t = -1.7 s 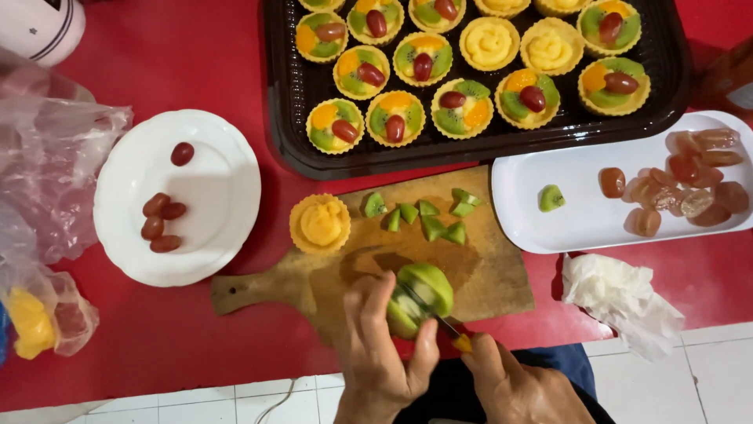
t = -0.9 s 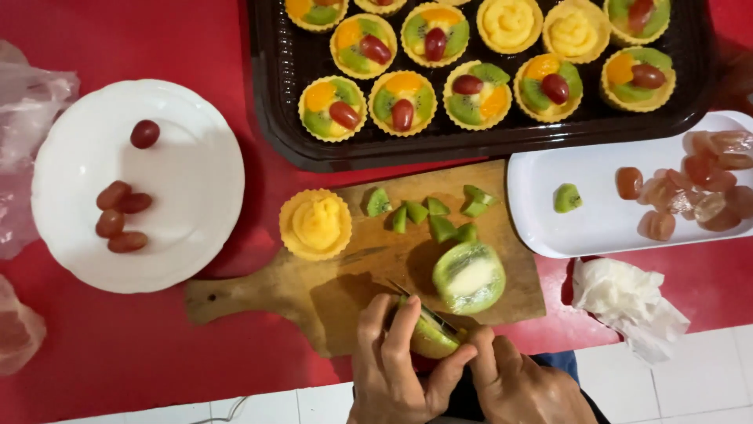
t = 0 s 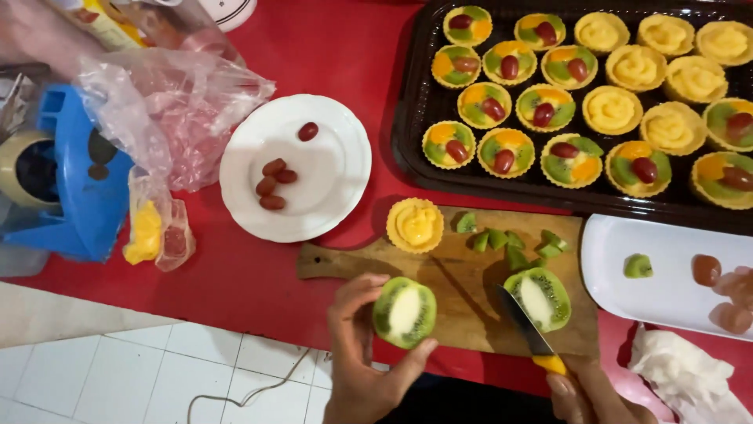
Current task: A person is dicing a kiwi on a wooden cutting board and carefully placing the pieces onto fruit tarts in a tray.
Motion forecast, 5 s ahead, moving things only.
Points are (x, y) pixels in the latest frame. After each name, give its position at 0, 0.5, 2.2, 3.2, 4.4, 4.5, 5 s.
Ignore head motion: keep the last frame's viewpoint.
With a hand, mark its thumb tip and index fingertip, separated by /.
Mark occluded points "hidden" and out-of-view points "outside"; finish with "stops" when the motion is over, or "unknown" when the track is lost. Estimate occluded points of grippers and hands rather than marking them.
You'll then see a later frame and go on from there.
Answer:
yellow-handled knife: (539, 346) (581, 342) (625, 359) outside (661, 351) (642, 353) (598, 365)
peeled kiwi half: (405, 312) (365, 254) (356, 271) (367, 274) stops
left hand: (432, 345)/(379, 293) (397, 279)/(331, 230) (390, 277)/(375, 249) (712, 394)/(700, 400) (545, 329)/(547, 281) (551, 329)/(544, 280) (563, 332)/(541, 302)
right hand: (568, 367)/(550, 347) (593, 373)/(587, 359) (638, 389)/(629, 365) (752, 399)/outside (660, 396)/(665, 359) (647, 392)/(659, 351) (619, 396)/(614, 370)

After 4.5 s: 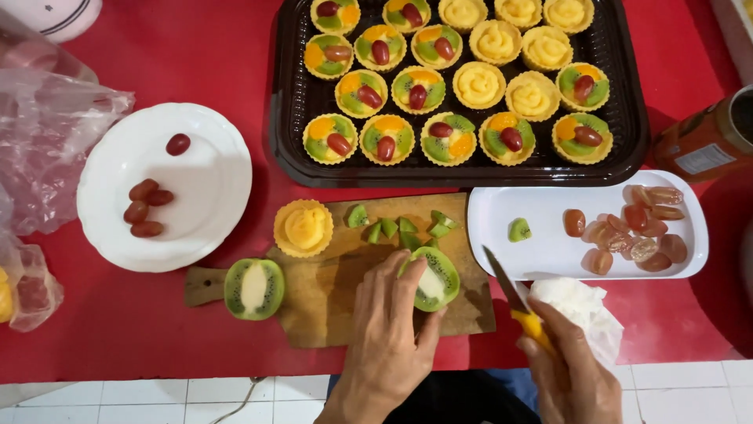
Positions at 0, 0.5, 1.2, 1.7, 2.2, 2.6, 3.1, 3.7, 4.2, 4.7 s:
yellow-handled knife: (520, 309) (483, 329) (476, 330) (474, 330) (469, 322) (463, 325) (464, 329) (463, 319) (461, 320) (467, 314)
peeled kiwi piece: (432, 279) (430, 285) (428, 281) (427, 279) (429, 277) (425, 280) (427, 286) (424, 276) (409, 268) (373, 292)
left hand: (441, 304)/(423, 260) (442, 307)/(420, 282) (439, 303)/(415, 288) (436, 301)/(412, 284) (438, 297)/(410, 283) (441, 297)/(417, 297) (427, 301)/(414, 289) (445, 306)/(449, 274) (424, 284)/(416, 256) (374, 305)/(359, 280)
right hand: (526, 344)/(533, 303) (504, 353)/(493, 332) (501, 369)/(493, 332) (491, 366)/(492, 333) (494, 357)/(486, 326) (486, 357)/(476, 333) (480, 365)/(477, 336) (462, 338)/(458, 313) (497, 357)/(466, 312) (503, 338)/(479, 317)

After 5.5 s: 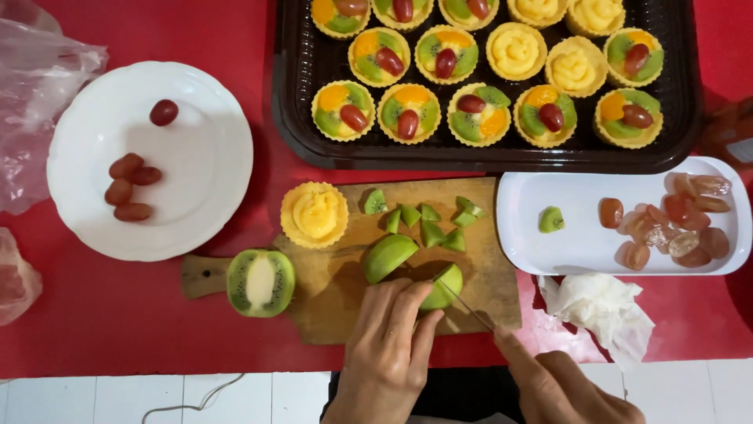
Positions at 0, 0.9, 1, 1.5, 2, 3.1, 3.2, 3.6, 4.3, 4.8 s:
yellow-handled knife: (485, 324) (480, 328) (477, 323) (478, 327) (491, 323) (476, 331) (475, 331) (474, 331) (469, 322) (484, 327)
right hand: (552, 365)/(510, 326) (547, 385)/(495, 330) (540, 369)/(493, 326) (530, 362)/(489, 327) (532, 366)/(506, 329) (547, 383)/(490, 330) (553, 387)/(491, 332) (546, 379)/(488, 329) (517, 363)/(480, 325) (526, 368)/(501, 333)

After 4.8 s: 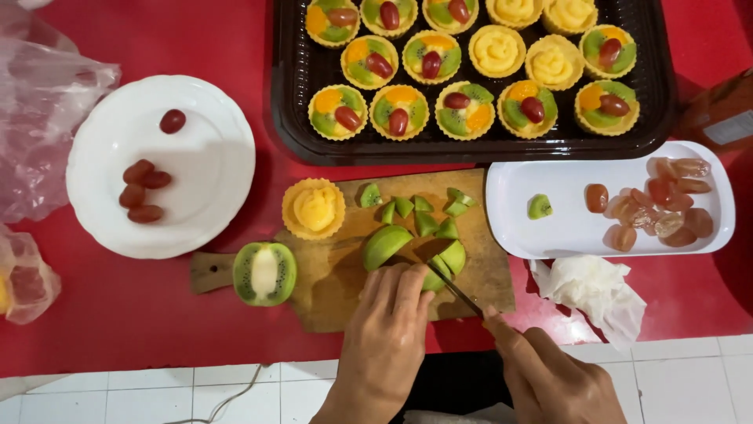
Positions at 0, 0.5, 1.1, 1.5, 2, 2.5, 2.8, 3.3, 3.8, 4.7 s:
yellow-handled knife: (476, 310) (474, 312) (467, 305) (466, 303) (467, 306) (484, 313) (470, 309) (461, 305) (459, 303) (477, 316)
left hand: (431, 292)/(428, 270) (430, 287)/(420, 269) (426, 286)/(420, 268) (427, 285)/(421, 270) (426, 285)/(421, 271) (428, 285)/(419, 273) (428, 285)/(418, 273) (425, 286)/(417, 271) (425, 284)/(417, 271) (424, 285)/(411, 273)
right hand: (518, 347)/(492, 314) (539, 346)/(488, 308) (524, 338)/(478, 302) (519, 339)/(477, 301) (512, 342)/(480, 304) (540, 348)/(504, 315) (526, 340)/(485, 307) (524, 338)/(475, 302) (515, 337)/(472, 301) (544, 352)/(493, 315)

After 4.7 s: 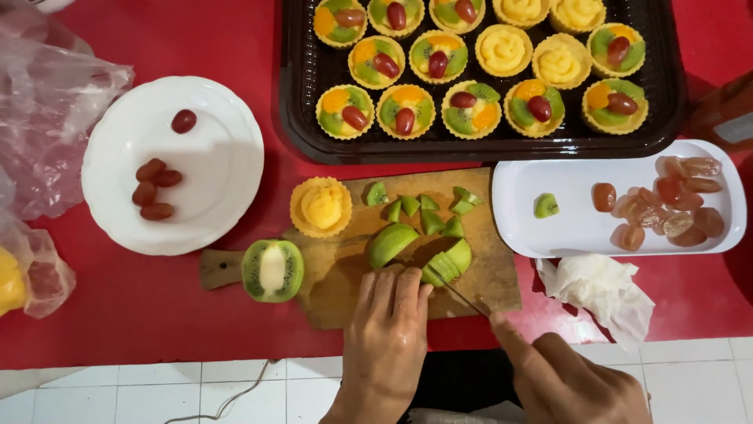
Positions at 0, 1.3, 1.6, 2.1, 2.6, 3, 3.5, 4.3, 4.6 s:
yellow-handled knife: (484, 313) (466, 301) (465, 300) (500, 323) (525, 309) (530, 312) (528, 317) (522, 325) (513, 314)
peeled kiwi piece: (439, 271) (439, 268) (439, 268) (442, 269) (451, 267) (454, 271) (452, 274) (463, 280) (476, 282)
left hand: (431, 282)/(418, 270) (427, 279)/(418, 268) (426, 276)/(418, 268) (428, 282)/(416, 271) (454, 284)/(435, 250) (454, 287)/(447, 261) (419, 316)/(467, 274) (522, 349)/(468, 275) (447, 300)/(472, 270)
right hand: (551, 349)/(500, 312) (530, 342)/(476, 300) (517, 333)/(474, 297) (556, 363)/(519, 325) (572, 345)/(539, 312) (566, 351)/(542, 320) (568, 353)/(543, 319) (558, 361)/(539, 322) (555, 356)/(532, 315)

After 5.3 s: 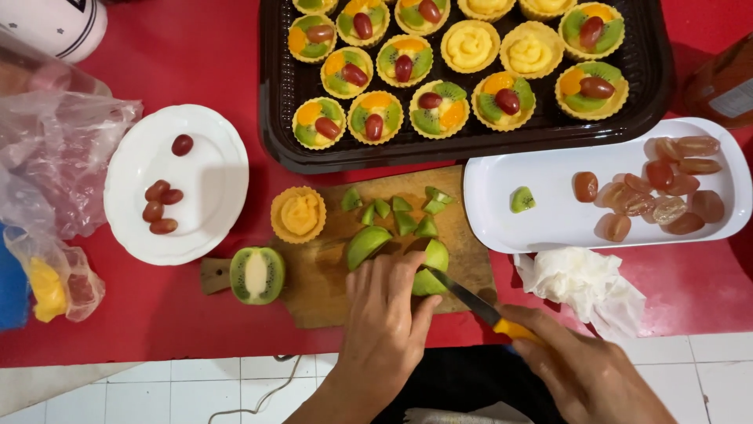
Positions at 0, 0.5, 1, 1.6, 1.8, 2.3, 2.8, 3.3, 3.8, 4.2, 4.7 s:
yellow-handled knife: (492, 318) (496, 299) (498, 300) (518, 309) (535, 311) (597, 299) (573, 296) (530, 292) (523, 295) (512, 302) (506, 298)
peeled kiwi piece: (428, 283) (429, 286) (426, 285) (439, 286) (443, 287) (475, 226) (502, 174) stops
left hand: (437, 298)/(427, 262) (413, 295)/(420, 259) (410, 298)/(416, 258) (432, 298)/(429, 284) (423, 303)/(440, 278) (477, 179)/(503, 174) (430, 225)/(458, 206) (369, 295)/(398, 279) (389, 257)/(425, 234) (428, 277)/(431, 251) (419, 272)/(433, 253)
right hand: (525, 354)/(504, 311) (533, 317)/(504, 283) (532, 318)/(504, 284) (549, 337)/(526, 296) (569, 341)/(544, 298) (621, 330)/(601, 291) (592, 326)/(582, 287) (554, 323)/(543, 280) (543, 329)/(534, 283) (544, 336)/(524, 293) (538, 328)/(517, 294)

